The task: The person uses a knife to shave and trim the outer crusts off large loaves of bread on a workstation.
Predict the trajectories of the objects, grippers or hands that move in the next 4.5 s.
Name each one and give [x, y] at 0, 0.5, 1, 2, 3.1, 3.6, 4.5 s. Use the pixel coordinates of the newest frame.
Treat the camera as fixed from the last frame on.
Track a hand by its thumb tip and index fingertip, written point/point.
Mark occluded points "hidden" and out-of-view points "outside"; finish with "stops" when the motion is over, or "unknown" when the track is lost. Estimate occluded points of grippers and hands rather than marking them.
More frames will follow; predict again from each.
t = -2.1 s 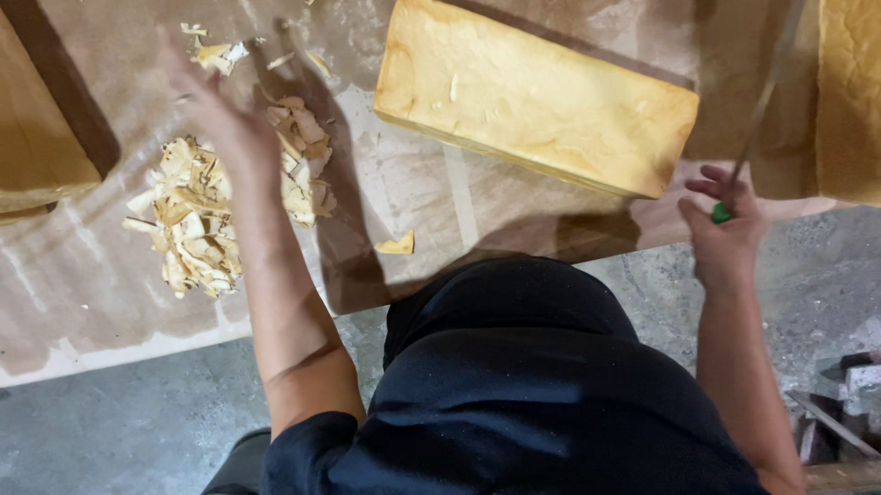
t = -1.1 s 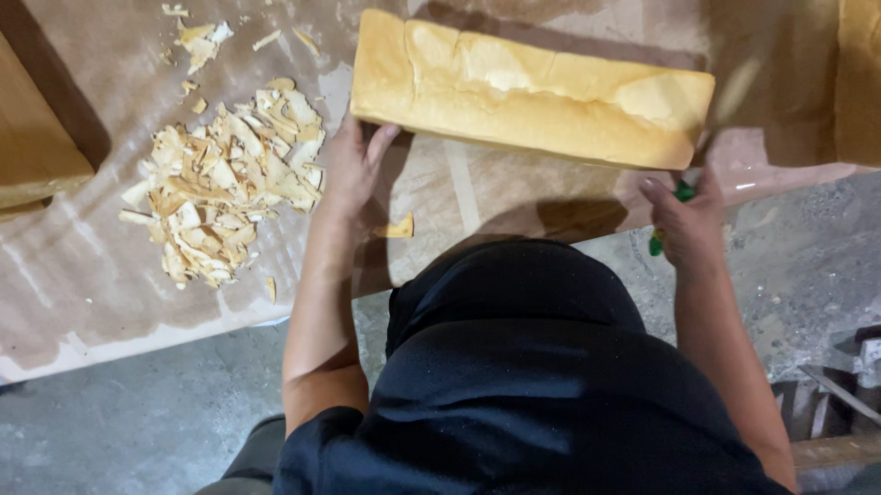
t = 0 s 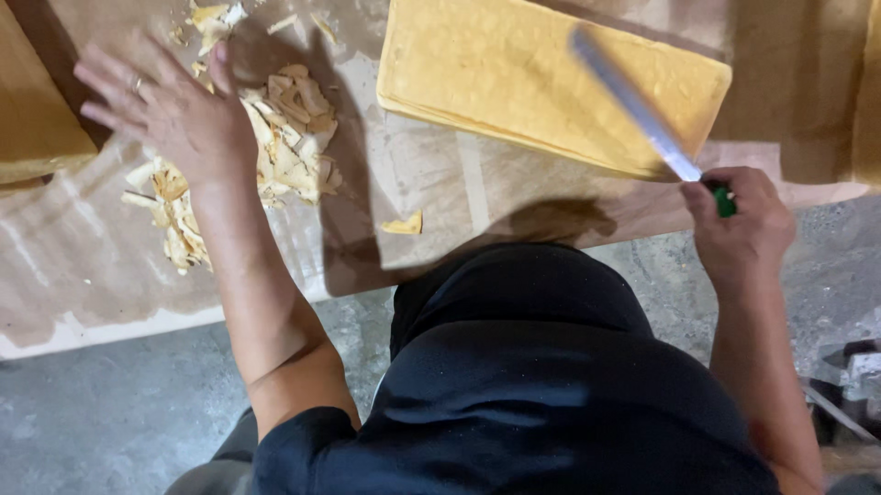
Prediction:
long knife with green handle: [652, 127] [685, 119] [720, 111] [510, 107] [625, 131] [629, 130] [611, 129]
left hand: [235, 45]/[138, 20] [651, 234]/[673, 177] [422, 100]/[385, 48] [220, 75]/[189, 41] [431, 93]/[445, 78] [431, 97]/[447, 79] [342, 120]/[341, 114]
right hand: [695, 185]/[715, 189] [776, 146]/[760, 163] [671, 164]/[684, 148] [536, 165]/[583, 58] [645, 159]/[690, 154] [650, 159]/[698, 148] [662, 155]/[693, 147]

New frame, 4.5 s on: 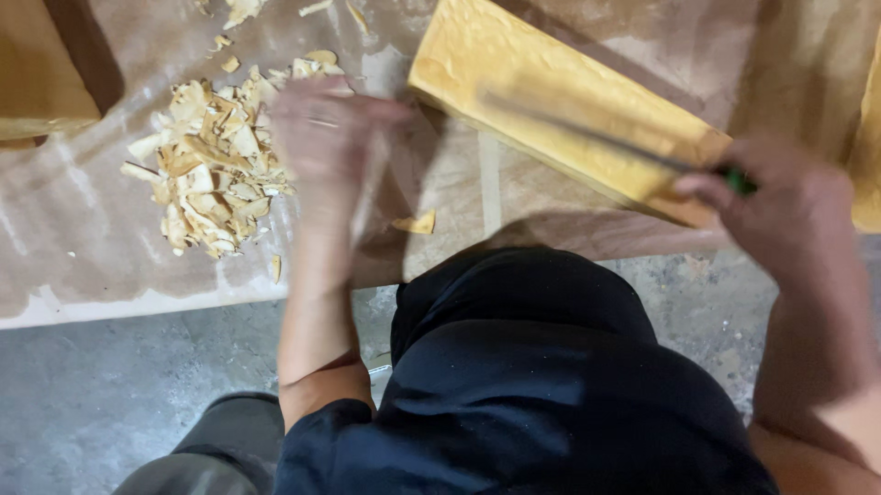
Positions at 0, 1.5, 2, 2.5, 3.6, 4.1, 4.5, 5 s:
long knife with green handle: [633, 150] [774, 44] [773, 55] [773, 63] [801, 110] [734, 130] [770, 158] [626, 155]
large golden bread loaf: [567, 110] [746, 102] [795, 131] [830, 152] stops
large golden bread loaf: [33, 76] hidden outside outside [587, 105] [615, 112] [587, 116] [551, 122]
right hand: [683, 179]/[711, 174] [743, 150]/[810, 93] unknown

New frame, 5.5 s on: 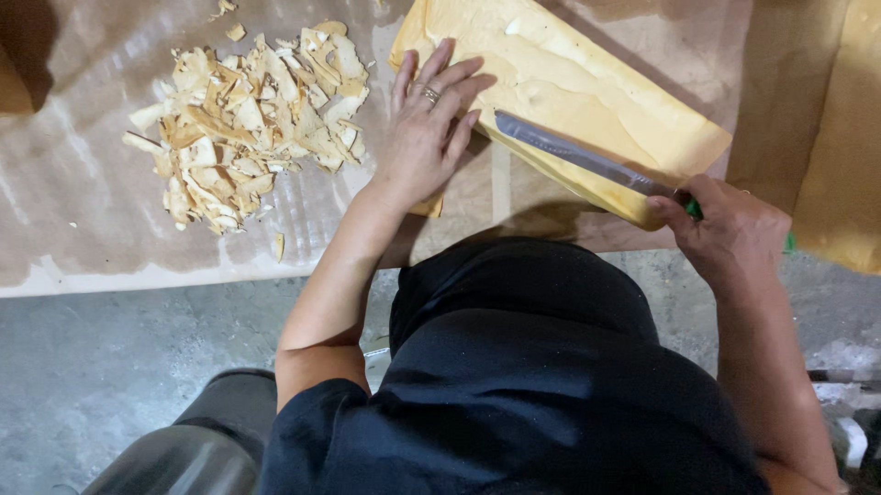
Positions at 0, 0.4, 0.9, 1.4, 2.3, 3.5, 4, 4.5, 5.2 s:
long knife with green handle: [626, 176] [622, 172] [624, 175] [628, 171] [651, 161] [656, 158] [658, 161] [654, 157] [675, 125]
left hand: [474, 114]/[485, 86] [479, 115]/[494, 98] [371, 85]/[347, 92] [458, 113]/[476, 94] [325, 73]/[312, 79] [334, 61]/[325, 62] [500, 89]/[508, 66] [505, 104]/[516, 88] [278, 46]/[280, 43]
right hand: [650, 203]/[686, 208] [646, 196]/[685, 205] [646, 200]/[684, 207] [651, 194]/[689, 197] [680, 192]/[717, 194] [676, 189]/[723, 192] [677, 193]/[725, 195] [685, 184]/[717, 186] [699, 167]/[744, 174]

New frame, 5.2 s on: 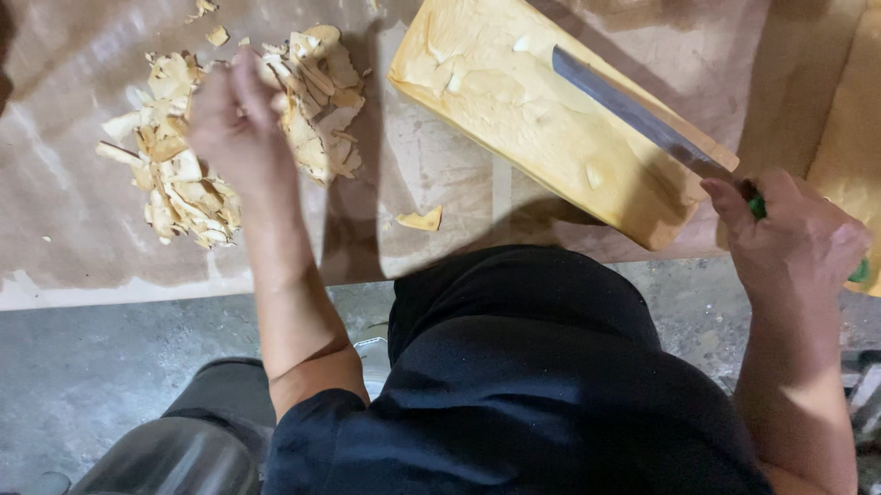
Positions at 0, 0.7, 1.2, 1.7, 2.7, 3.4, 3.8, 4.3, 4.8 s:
long knife with green handle: [681, 148] [649, 177] [699, 172] [695, 169] [724, 223] [781, 269] [714, 172] [802, 186] [771, 166]
large golden bread loaf: [562, 118] [562, 118] [562, 118] [562, 118] [562, 118] [562, 118] [560, 124] [623, 108] [617, 90]
left hand: [264, 58]/[267, 55] [523, 83]/[520, 69] [376, 33]/outside [569, 98]/[580, 71] [597, 130]/[614, 107] [306, 67]/[265, 42] [430, 101]/[401, 31] [441, 68]/[437, 28] [496, 108]/outside
right hand: [704, 195]/[748, 201] [694, 207]/[714, 206] [725, 218]/[760, 221] [718, 212]/[749, 221] [742, 272]/[777, 295] [736, 257]/[753, 254] [627, 245]/[657, 216] [728, 215]/[751, 185] [709, 216]/[727, 204]

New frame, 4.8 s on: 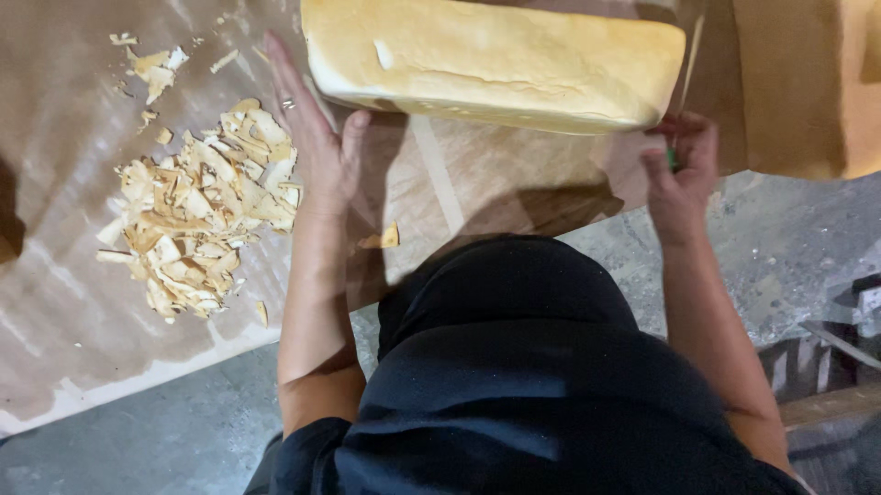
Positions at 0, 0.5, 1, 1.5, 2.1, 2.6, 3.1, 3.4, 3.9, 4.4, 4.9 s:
long knife with green handle: [686, 83] [689, 162] [689, 155] [740, 137] [715, 98] [717, 78] [721, 52] [668, 31] [631, 98] [630, 96] [600, 100]
large golden bread loaf: [491, 62] [496, 64] [496, 64] [496, 64] [516, 70] [502, 86] [548, 6] outside stops
left hand: [386, 113]/[293, 39] [549, 105]/[568, 79] [550, 110]/[564, 87] [232, 97]/[239, 98] [332, 74]/[327, 42] [346, 90]/[322, 47] outside [534, 175]/[532, 156] [457, 36]/[461, 17] [470, 39]/[471, 18] [236, 62]/[239, 71]
right hand: [646, 149]/[662, 133] [721, 190]/[761, 198] [747, 192]/[781, 206] [724, 181]/[749, 189] [666, 100]/[663, 96] [670, 106]/[666, 101] [698, 46]/[710, 10] [703, 97]/[716, 103] [675, 148]/[712, 142] [668, 139]/[704, 133] [629, 132]/[671, 124]

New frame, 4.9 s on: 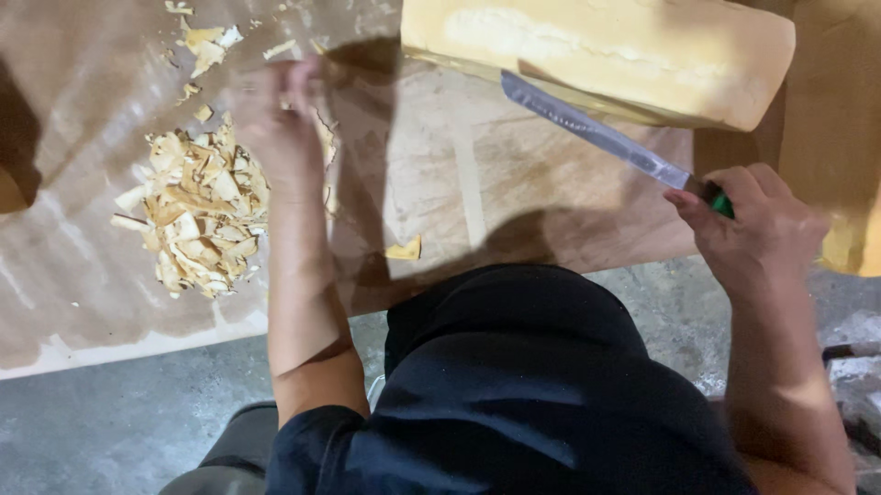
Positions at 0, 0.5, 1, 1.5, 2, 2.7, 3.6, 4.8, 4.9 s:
long knife with green handle: [647, 162] [582, 78] [569, 61] [575, 78] [577, 75] [580, 70] [594, 57] [614, 73] [613, 73]
left hand: [298, 63]/[299, 71] [308, 6]/[304, 20] outside outside/[256, 5] [393, 1]/outside outside outside unknown
right hand: [671, 200]/[712, 200] [604, 116]/[652, 118] [598, 96]/[643, 106] [599, 115]/[652, 120] [603, 109]/[654, 118] [608, 107]/[658, 114] [628, 104]/[676, 105] [648, 116]/[699, 115] [648, 119]/[697, 116]

